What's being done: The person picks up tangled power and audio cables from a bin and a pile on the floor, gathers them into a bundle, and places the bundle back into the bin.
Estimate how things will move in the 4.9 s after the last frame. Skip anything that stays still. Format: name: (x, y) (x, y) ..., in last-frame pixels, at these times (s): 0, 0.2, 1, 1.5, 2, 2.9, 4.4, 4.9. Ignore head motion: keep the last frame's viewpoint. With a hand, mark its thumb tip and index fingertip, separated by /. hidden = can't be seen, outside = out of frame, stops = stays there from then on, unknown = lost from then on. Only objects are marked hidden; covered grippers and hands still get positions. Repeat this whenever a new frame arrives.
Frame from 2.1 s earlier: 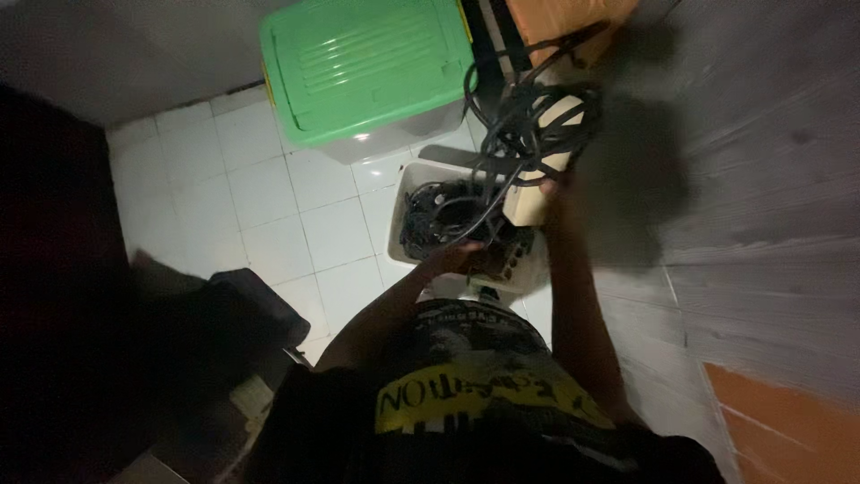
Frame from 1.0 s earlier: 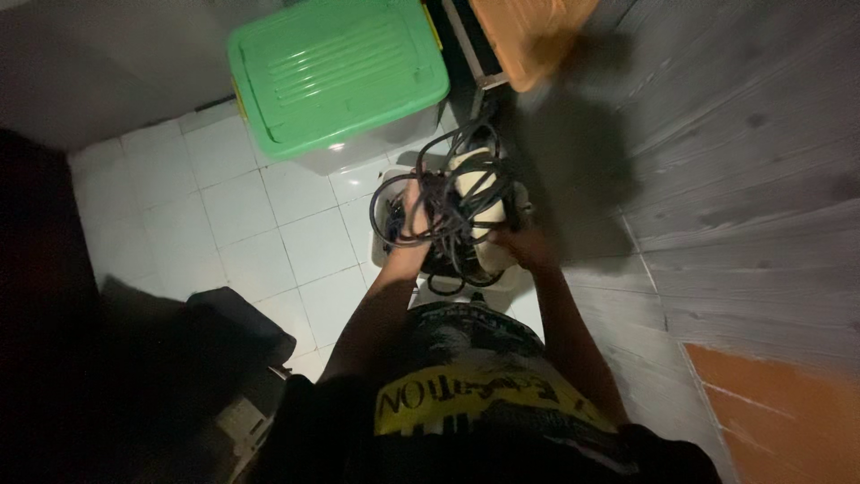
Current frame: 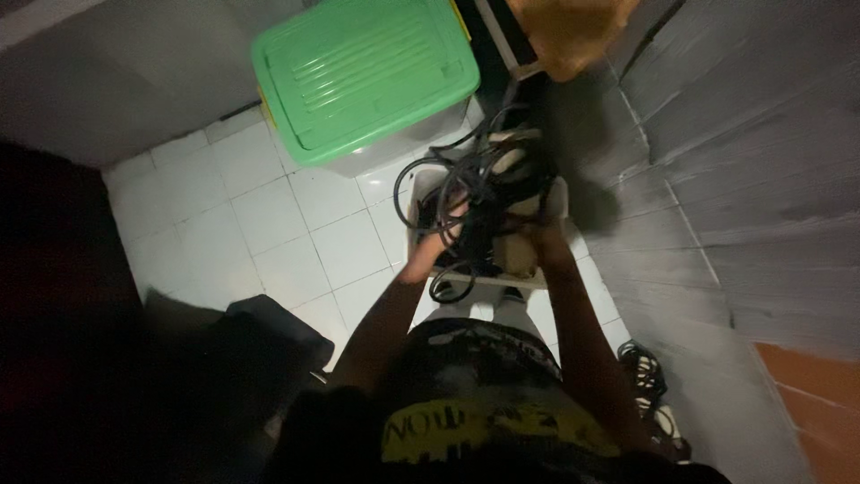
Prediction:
cream power strip wrapped in black cord: (504, 188) (530, 181) (531, 264) (531, 255) (526, 253) (529, 259) (544, 315) (544, 315)
left hand: (458, 208)/(467, 210) (474, 262)/(479, 267) (485, 258)/(484, 254) (478, 258)/(476, 252) (479, 256)/(473, 251) (516, 282)/(504, 248) (531, 227)/(531, 189) (565, 252)/(573, 202)
right hand: (521, 223)/(527, 187) (545, 222)/(548, 188) (537, 277)/(539, 261) (524, 271)/(532, 259) (519, 269)/(531, 259) (510, 273)/(532, 260) (558, 228)/(602, 186) (616, 269)/(681, 229)

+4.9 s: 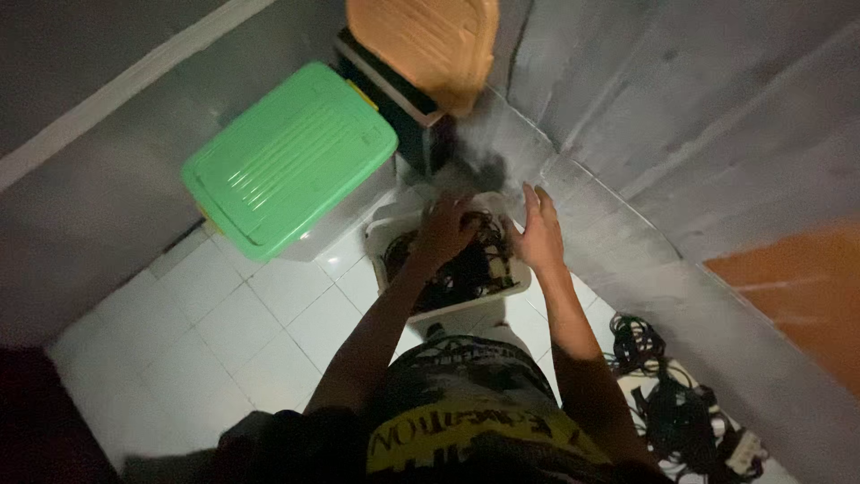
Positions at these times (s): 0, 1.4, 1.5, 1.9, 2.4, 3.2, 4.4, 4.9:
left hand: (477, 225)/(469, 193) (613, 430)/(642, 414) (621, 439)/(651, 423) (627, 439)/(659, 427) (631, 445)/(665, 432) (660, 442)/(692, 432) (687, 432)/(715, 414) (689, 441)/(708, 413)
right hand: (503, 220)/(528, 185) (616, 435)/(660, 431) (622, 442)/(665, 438) (629, 443)/(666, 437) (636, 459)/(680, 455) (668, 482)/(711, 483) (728, 469)/(767, 459) (716, 457)/(747, 442)

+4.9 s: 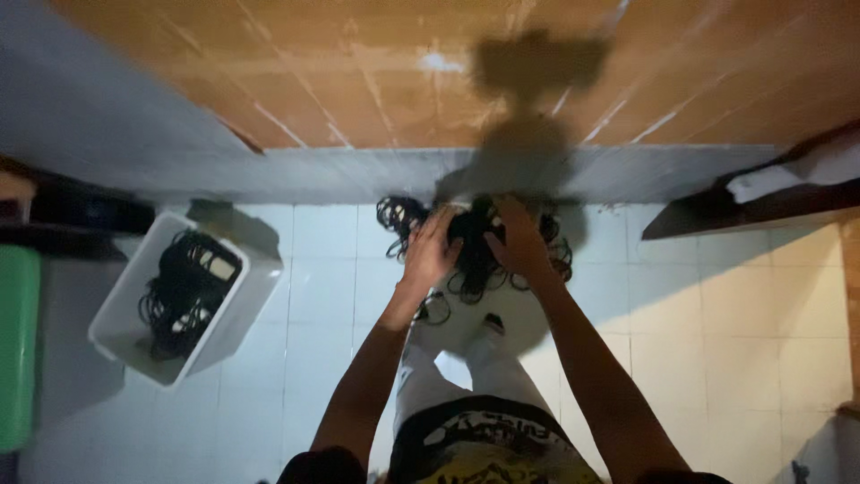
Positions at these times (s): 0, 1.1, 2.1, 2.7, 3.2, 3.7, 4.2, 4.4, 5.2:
coiled black extension cord with white plug and labeled socket block: (474, 242) (474, 242) (469, 229) (485, 267) (483, 279) (455, 284) (460, 281) (458, 273) (450, 266)
left hand: (458, 243)/(451, 207) (458, 263)/(455, 237) (453, 273)/(448, 256) (466, 289)/(459, 262) (445, 294)/(424, 266) (431, 298)/(421, 282) (421, 279)/(440, 278) (403, 267)/(427, 258) (406, 239)/(430, 233)
right hand: (485, 234)/(496, 198) (489, 254)/(498, 230) (467, 246)/(473, 240) (490, 300)/(499, 290) (492, 291)/(501, 288) (468, 286)/(479, 286) (458, 276)/(476, 255) (463, 263)/(482, 270) (445, 301)/(435, 257)

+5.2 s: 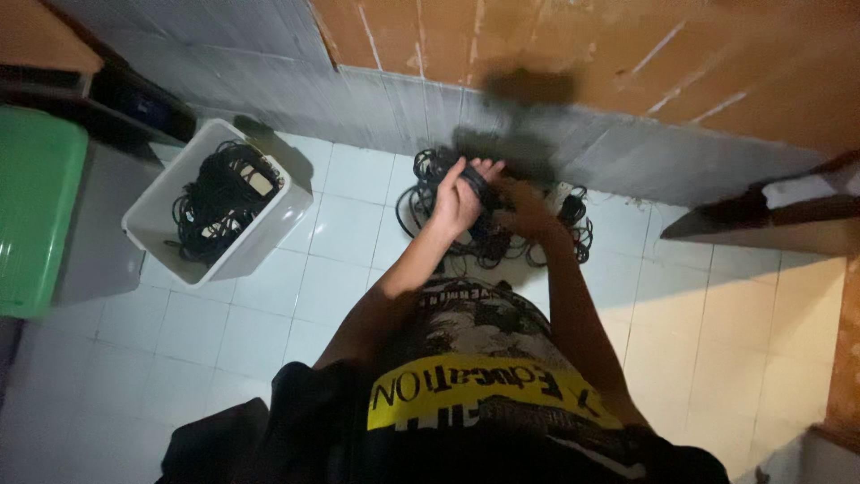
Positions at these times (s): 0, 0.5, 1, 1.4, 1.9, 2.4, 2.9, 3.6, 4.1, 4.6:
coiled black extension cord with white plug and labeled socket block: (473, 204) (476, 182) (484, 204) (481, 210) (479, 197) (467, 179) (472, 190) (484, 196) stops
left hand: (459, 159)/(479, 160) (438, 162)/(453, 170) (448, 229)/(436, 184) (448, 212)/(445, 216) (455, 174)/(452, 185) (446, 151)/(484, 145) (465, 173)/(483, 174) (446, 208)/(429, 162) (441, 211)/(437, 193) (446, 220)/(441, 213)
right hand: (485, 216)/(485, 177) (489, 178)/(504, 186) (505, 198)/(514, 192) (502, 199)/(509, 198) (492, 200)/(507, 188) (469, 211)/(481, 194) (475, 213)/(484, 214) (503, 216)/(504, 206) (509, 215)/(510, 205) (501, 216)/(502, 206)

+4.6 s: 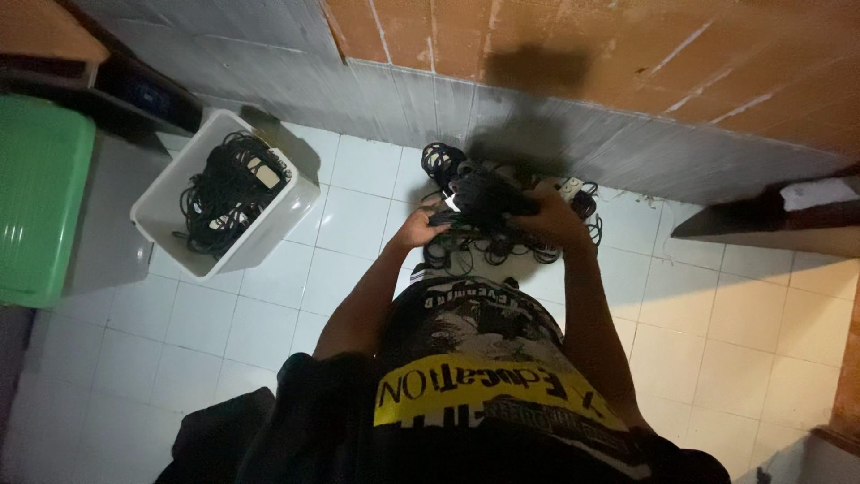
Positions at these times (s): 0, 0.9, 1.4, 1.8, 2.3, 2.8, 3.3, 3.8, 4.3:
coiled black extension cord with white plug and labeled socket block: (484, 202) (490, 191) (482, 194) (463, 196) (467, 190) (461, 181) (467, 180) (495, 184) (482, 183)
left hand: (452, 226)/(448, 219) (446, 236)/(445, 236) (447, 207)/(444, 213) (439, 185)/(454, 186) (437, 171)/(465, 173) (425, 176)/(444, 174) (445, 179)/(465, 178) (423, 197)/(437, 197) (437, 212)/(440, 192)
right hand: (508, 222)/(509, 211) (517, 203)/(525, 190) (514, 197)/(520, 176) (494, 218)/(503, 199) (469, 224)/(487, 191) (456, 239)/(464, 192) (468, 232)/(479, 195) (508, 213)/(511, 191) (519, 209)/(516, 194)

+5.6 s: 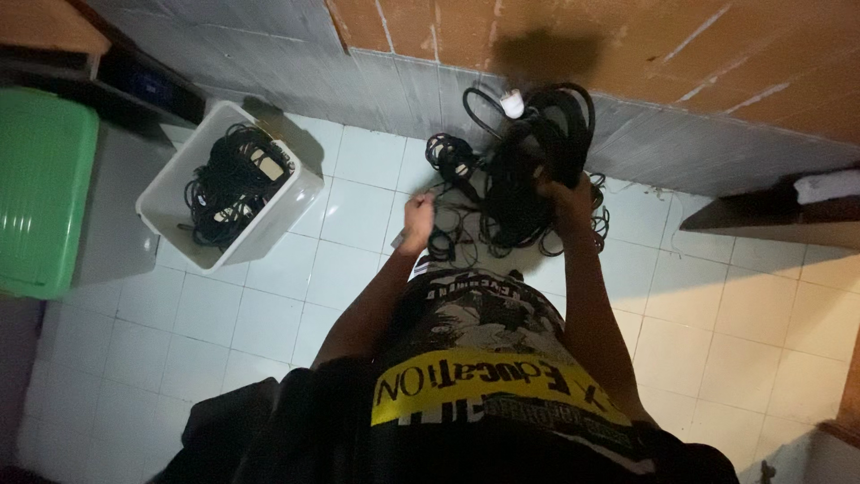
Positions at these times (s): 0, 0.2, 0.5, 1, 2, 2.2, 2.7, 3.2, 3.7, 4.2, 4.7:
coiled black extension cord with white plug and labeled socket block: (533, 161) (527, 169) (491, 184) (493, 189) (491, 197) (499, 201) (501, 196) (500, 192) (502, 195) (447, 222) (357, 234)
left hand: (433, 189)/(435, 204) (472, 189)/(466, 198) (484, 227)/(493, 216) (510, 222)/(498, 213) (500, 203)/(491, 199) (471, 224)/(473, 179) (485, 220)/(462, 183) (507, 220)/(511, 212) (519, 217)/(516, 213) (468, 238)/(467, 233) (375, 243)/(379, 238)
right hand: (541, 189)/(545, 173) (529, 198)/(537, 174) (500, 213)/(518, 174) (515, 220)/(513, 195) (491, 229)/(488, 219) (502, 234)/(497, 213) (495, 232)/(493, 198) (492, 236)/(494, 211) (497, 242)/(495, 215) (458, 264)/(449, 240) (376, 268)/(369, 257)

